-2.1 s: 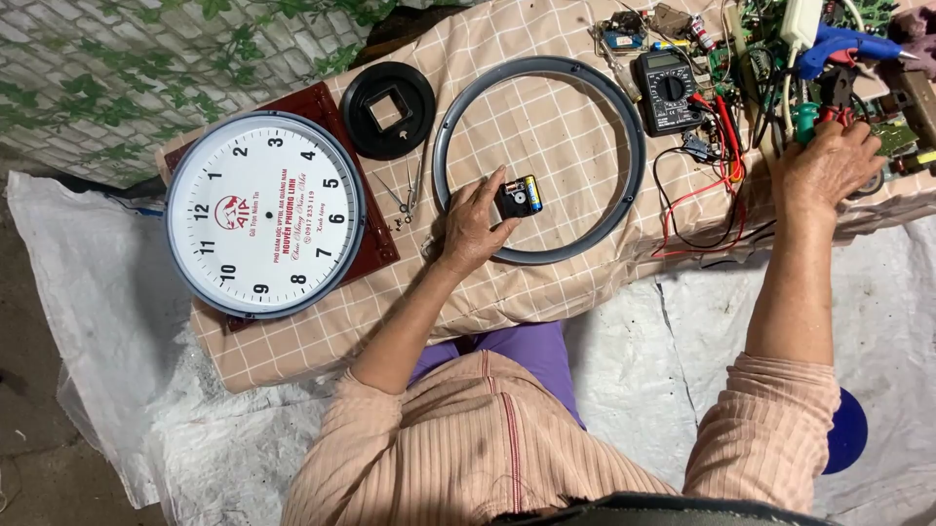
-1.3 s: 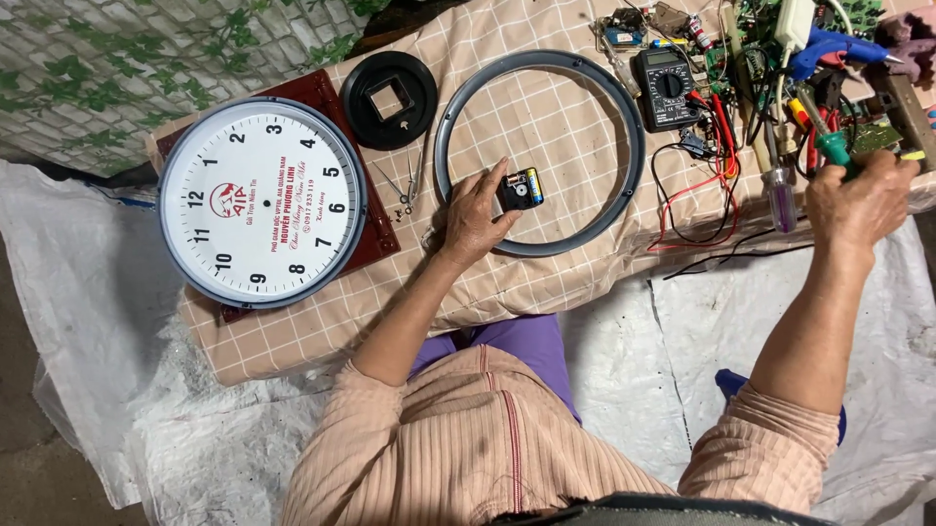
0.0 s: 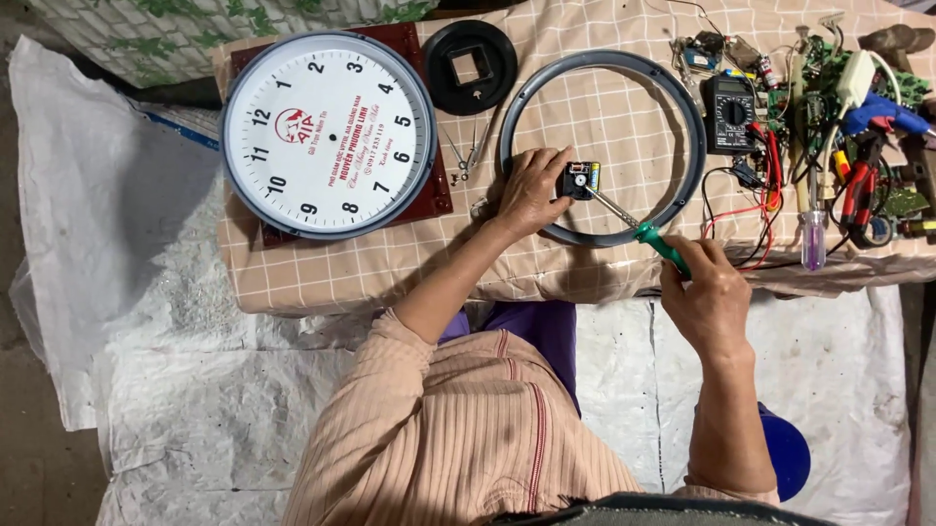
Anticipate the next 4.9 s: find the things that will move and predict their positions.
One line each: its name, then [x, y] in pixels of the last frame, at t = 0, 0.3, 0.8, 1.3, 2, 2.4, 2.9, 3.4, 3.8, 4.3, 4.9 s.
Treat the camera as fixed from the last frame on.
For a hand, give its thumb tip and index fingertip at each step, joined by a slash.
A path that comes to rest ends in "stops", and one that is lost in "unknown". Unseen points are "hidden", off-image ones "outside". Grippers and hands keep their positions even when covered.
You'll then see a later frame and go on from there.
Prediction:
green-handled soldering iron: [649, 235] [648, 226] [641, 224] [629, 214] stops
right hand: [669, 265]/[664, 241] [665, 254]/[659, 231] [661, 250]/[655, 226] [641, 244]/[643, 229] [656, 223]/[668, 213] [682, 236]/[662, 223] [649, 250]/[647, 223] [636, 238]/[665, 220] [643, 226]/[676, 229] [652, 233]/[676, 223] [644, 244]/[659, 220]

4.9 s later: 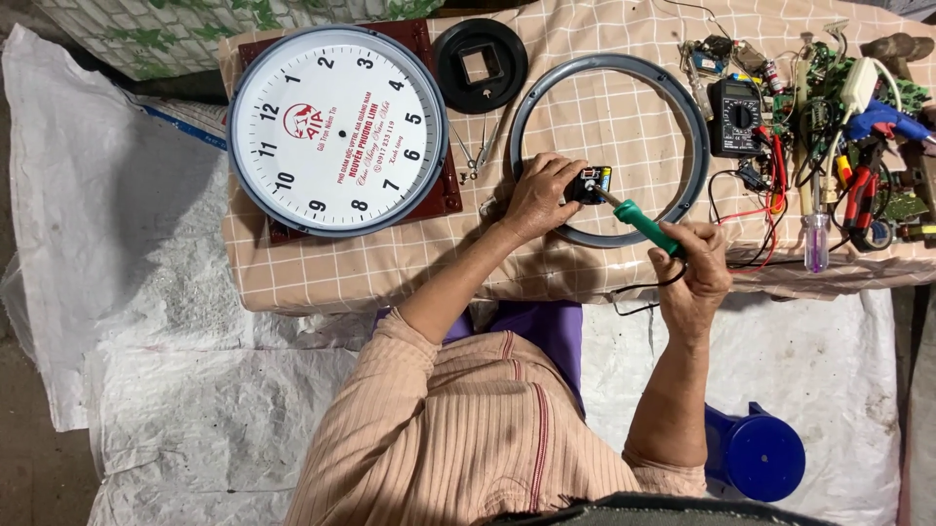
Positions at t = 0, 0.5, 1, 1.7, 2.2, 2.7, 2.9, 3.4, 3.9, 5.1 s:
green-handled soldering iron: [630, 213] [633, 213] [634, 214] [632, 213] [630, 214] [637, 192] [640, 180] [637, 186] [638, 191] [641, 208]
left hand: [579, 206]/[587, 165] [581, 207]/[589, 166] [581, 207]/[590, 165] [581, 205]/[587, 160] [597, 208]/[614, 157] [645, 203]/[655, 189] [649, 198]/[658, 178] [626, 210]/[616, 133] [588, 200]/[585, 155] [589, 178]/[601, 153]
right hand: [648, 247]/[662, 224] [671, 249]/[700, 238] [662, 255]/[699, 231] [669, 243]/[676, 218] [663, 239]/[667, 212] [714, 237]/[730, 221] [624, 228]/[637, 217] [645, 178]/[665, 172] [650, 195]/[674, 170] [657, 224]/[669, 210]

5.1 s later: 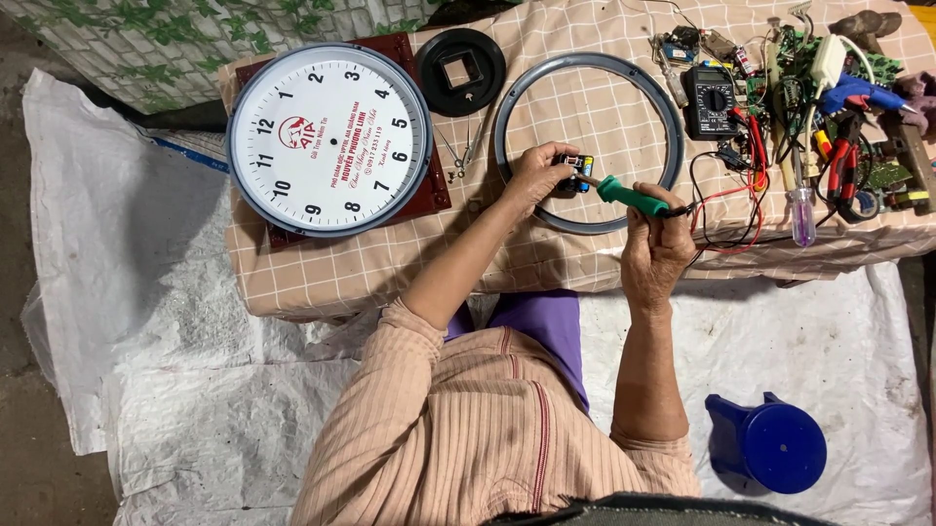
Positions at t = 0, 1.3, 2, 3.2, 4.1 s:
right hand: [631, 203]/[641, 189] [657, 209]/[667, 198] [643, 207]/[655, 197] [627, 202]/[642, 192] [622, 219]/[629, 204]

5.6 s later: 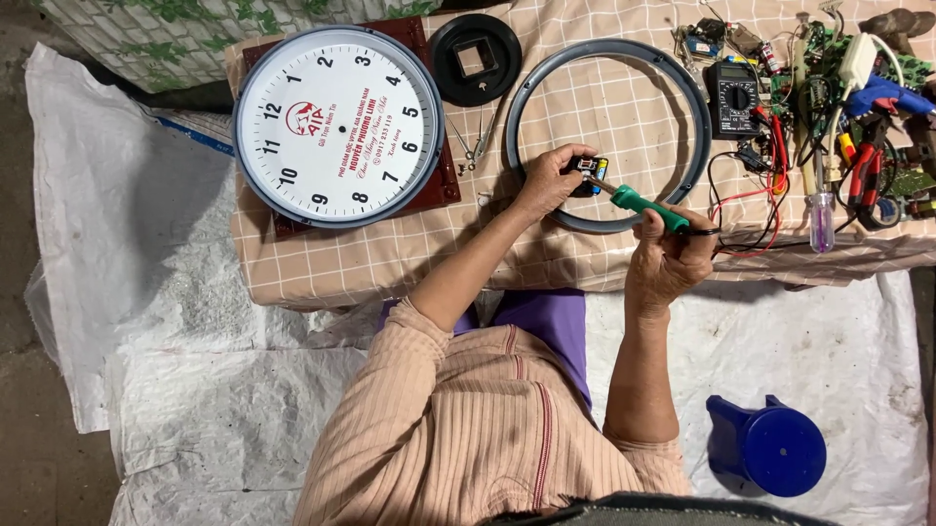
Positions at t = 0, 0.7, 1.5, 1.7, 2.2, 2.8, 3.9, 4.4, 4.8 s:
right hand: [655, 209]/[677, 210] [648, 225]/[661, 215] [661, 229]/[671, 220] [659, 228]/[670, 220] [663, 230]/[674, 222] [660, 227]/[672, 221] [669, 228]/[683, 215] [654, 232]/[665, 215] [656, 226]/[669, 208]

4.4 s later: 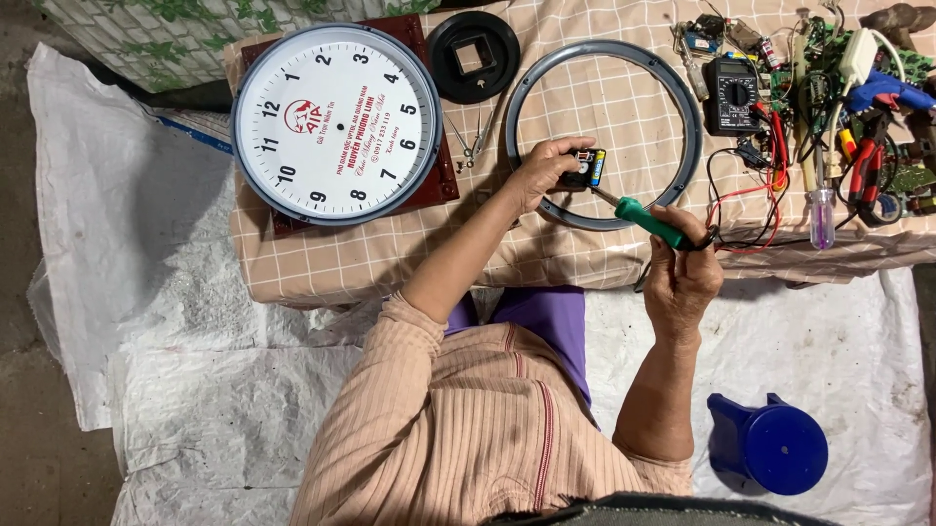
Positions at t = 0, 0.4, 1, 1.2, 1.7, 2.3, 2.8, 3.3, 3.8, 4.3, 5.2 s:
green-handled soldering iron: [630, 210] [629, 204] [623, 196] [622, 193] [627, 189] [626, 186] [631, 178] [619, 165] [625, 166] [620, 182] [620, 179]
small black clock movement with battery: [582, 168] [580, 169] [582, 169] [581, 168] [583, 170] [583, 169] [586, 161] [584, 146] stops
left hand: [578, 170]/[597, 142] [578, 167]/[594, 142] [576, 167]/[592, 141] [575, 166]/[591, 143] [581, 164]/[593, 143] [586, 161]/[594, 144] [587, 145]/[597, 135] [580, 126]/[590, 117] stops
right hand: [652, 230]/[663, 213] [654, 223]/[667, 205] [645, 215]/[657, 198] [644, 211]/[656, 189] [659, 209]/[684, 200] [667, 208]/[683, 192] [671, 195]/[692, 187] [643, 186]/[650, 168] [657, 185]/[673, 176] [657, 204]/[675, 187] [657, 201]/[677, 186]

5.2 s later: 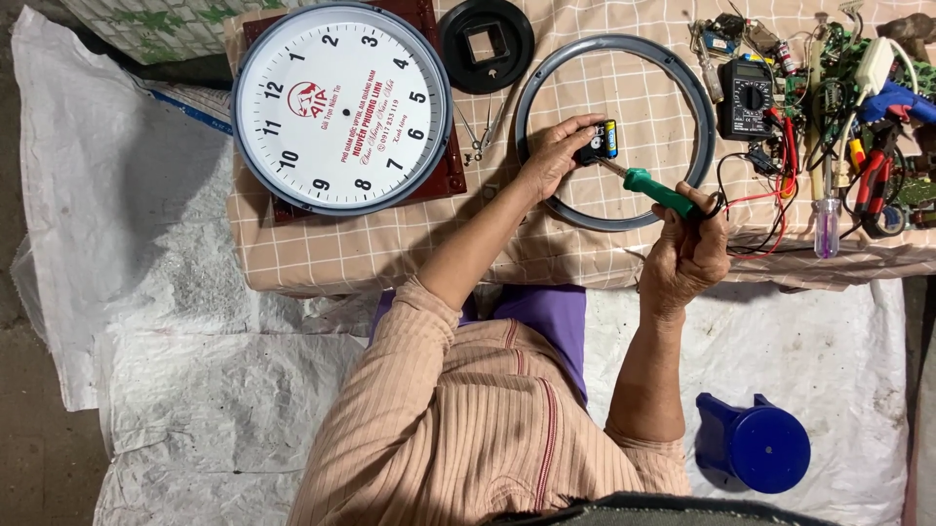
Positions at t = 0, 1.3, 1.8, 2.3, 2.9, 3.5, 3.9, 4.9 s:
green-handled soldering iron: [639, 181] [636, 180] [644, 177] [641, 175] [633, 172] [634, 173] [640, 172] [633, 160]
right hand: [676, 206]/[698, 192] [669, 199]/[693, 190] [676, 201]/[701, 194] [672, 204]/[694, 195] [660, 196]/[681, 187] [660, 196]/[672, 183] [669, 192]/[694, 188] [655, 183]/[673, 171]

